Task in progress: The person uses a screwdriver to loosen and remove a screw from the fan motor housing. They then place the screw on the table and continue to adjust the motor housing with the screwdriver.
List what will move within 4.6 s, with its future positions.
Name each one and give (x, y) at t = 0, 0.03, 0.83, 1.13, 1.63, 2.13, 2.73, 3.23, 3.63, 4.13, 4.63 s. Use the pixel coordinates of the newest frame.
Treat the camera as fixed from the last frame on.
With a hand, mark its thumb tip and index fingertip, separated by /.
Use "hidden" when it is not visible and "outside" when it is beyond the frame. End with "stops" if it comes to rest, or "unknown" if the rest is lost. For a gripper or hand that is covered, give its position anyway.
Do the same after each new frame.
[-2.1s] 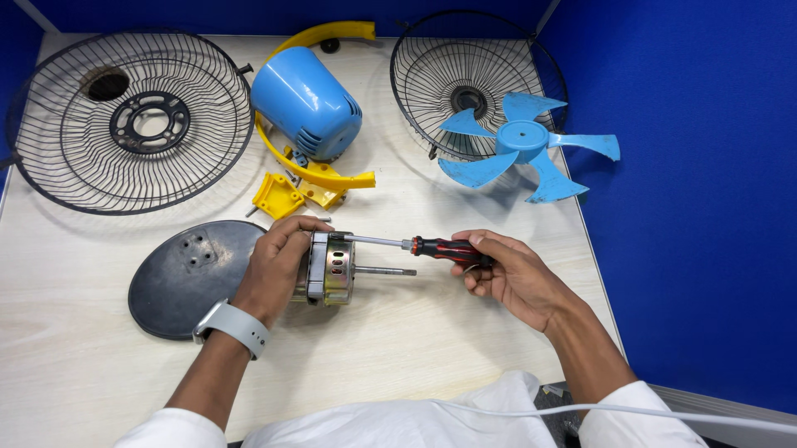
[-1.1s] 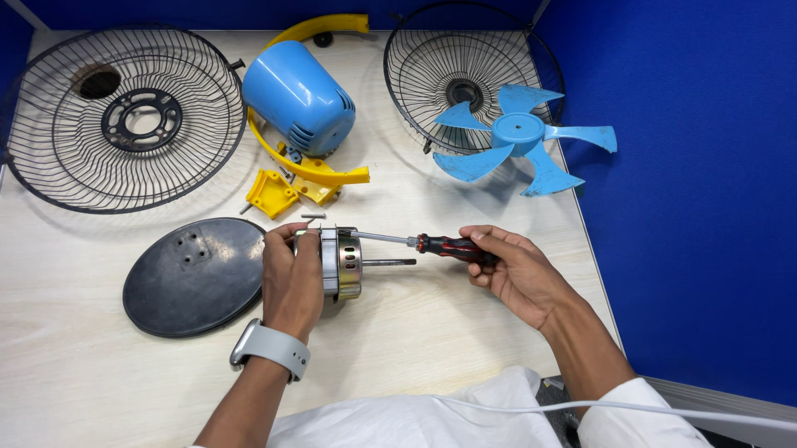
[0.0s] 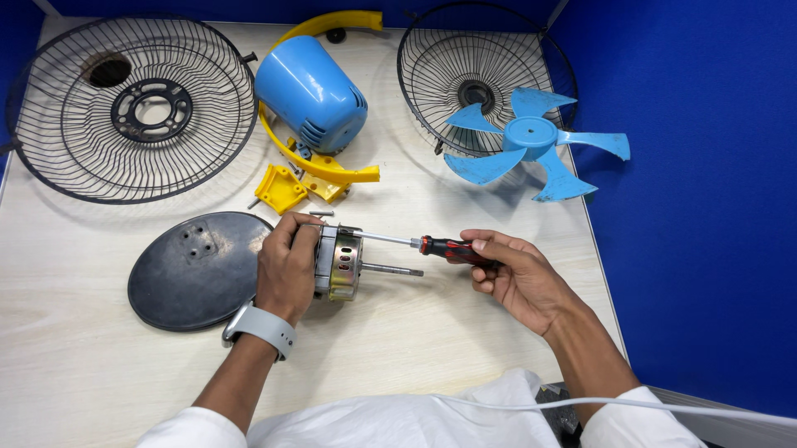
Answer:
right hand: (478, 242)/(461, 241) (477, 243)/(463, 239) (479, 240)/(452, 245) (479, 242)/(462, 235) (490, 222)/(459, 248) (481, 237)/(466, 235) (478, 231)/(459, 234) (473, 234)/(456, 220) (476, 229)/(457, 242) (472, 238)/(466, 220) (480, 222)/(454, 228)

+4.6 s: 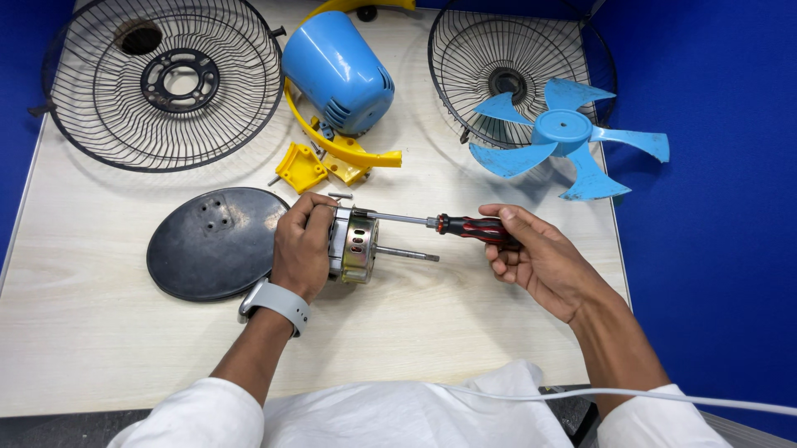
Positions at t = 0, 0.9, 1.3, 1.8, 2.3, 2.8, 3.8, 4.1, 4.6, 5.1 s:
right hand: (503, 213)/(475, 218) (503, 215)/(478, 213) (495, 228)/(487, 214) (511, 208)/(484, 222) (493, 228)/(484, 216) (514, 207)/(488, 204) (501, 227)/(489, 218) (503, 216)/(486, 214) (499, 227)/(485, 207) (497, 225)/(486, 223)

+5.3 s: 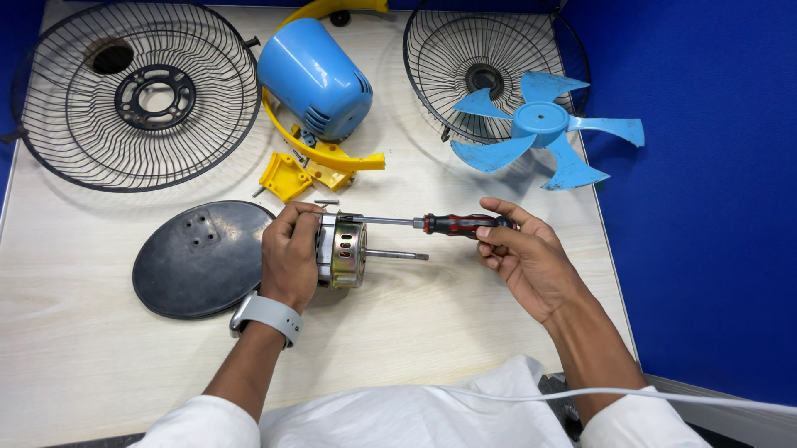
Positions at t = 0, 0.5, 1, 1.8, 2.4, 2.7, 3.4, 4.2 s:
right hand: (482, 232)/(482, 205) (494, 209)/(463, 225) (487, 232)/(477, 212) (483, 221)/(476, 218) (489, 231)/(475, 212) (506, 193)/(459, 208) (484, 231)/(478, 212) (484, 217)/(476, 207)

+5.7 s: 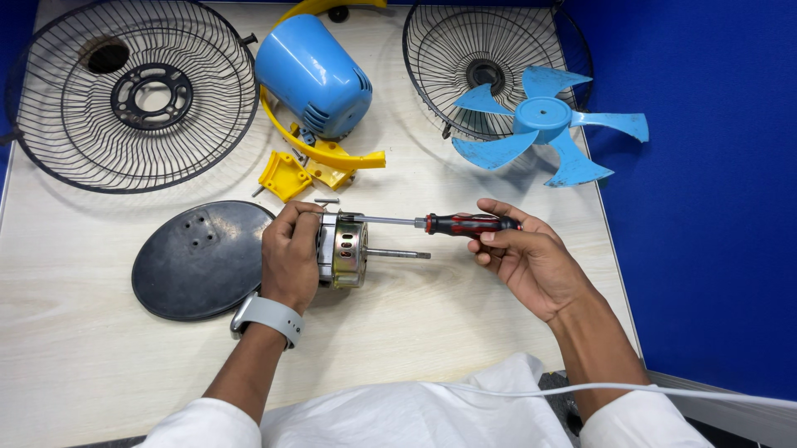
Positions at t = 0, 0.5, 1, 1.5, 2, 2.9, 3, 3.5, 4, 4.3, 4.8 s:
left hand: (312, 213)/(329, 221) (313, 213)/(329, 221) (312, 216)/(327, 223) (312, 218)/(326, 224) (313, 218)/(325, 225) (313, 217)/(323, 219) (314, 218)/(312, 216) (315, 218)/(318, 221) (316, 219)/(331, 225) stops
right hand: (486, 237)/(479, 206) (485, 209)/(471, 216) (491, 220)/(470, 202) (488, 209)/(477, 213) (493, 190)/(464, 214) (490, 203)/(461, 215) (495, 198)/(462, 220) (489, 210)/(471, 214) (493, 238)/(470, 216) (489, 221)/(475, 211) (496, 215)/(470, 221)

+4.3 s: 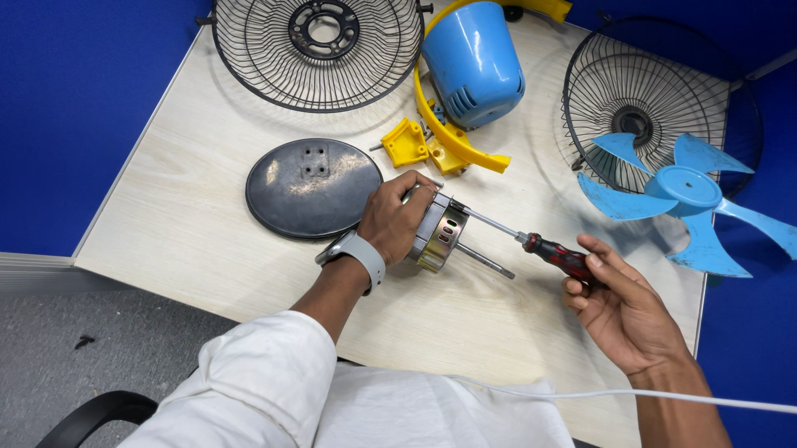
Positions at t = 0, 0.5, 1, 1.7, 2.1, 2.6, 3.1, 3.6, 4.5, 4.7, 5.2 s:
right hand: (595, 259)/(580, 243) (607, 256)/(571, 251) (595, 258)/(576, 249) (605, 246)/(567, 252) (593, 262)/(577, 246) (602, 243)/(567, 251) (593, 266)/(585, 248) (603, 237)/(561, 239) (598, 260)/(572, 252) (600, 249)/(566, 252) (595, 263)/(591, 237)

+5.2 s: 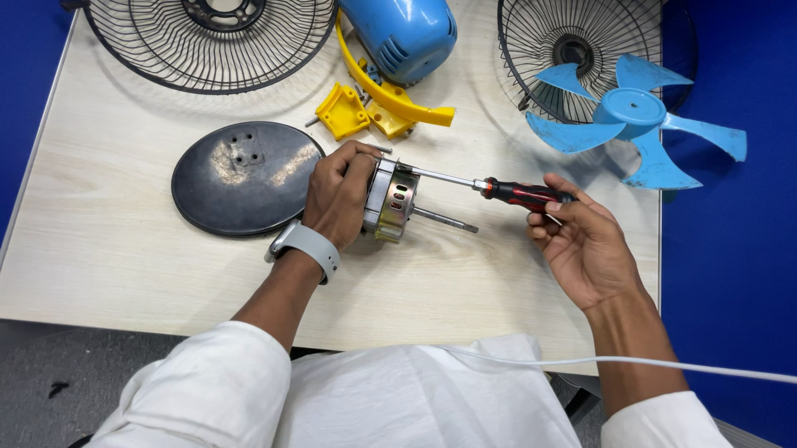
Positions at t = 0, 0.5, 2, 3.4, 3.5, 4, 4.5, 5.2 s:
right hand: (551, 206)/(544, 180) (563, 182)/(539, 180) (545, 219)/(542, 183) (558, 187)/(532, 187) (555, 194)/(535, 182) (557, 194)/(534, 194) (544, 206)/(538, 180) (558, 184)/(520, 195)

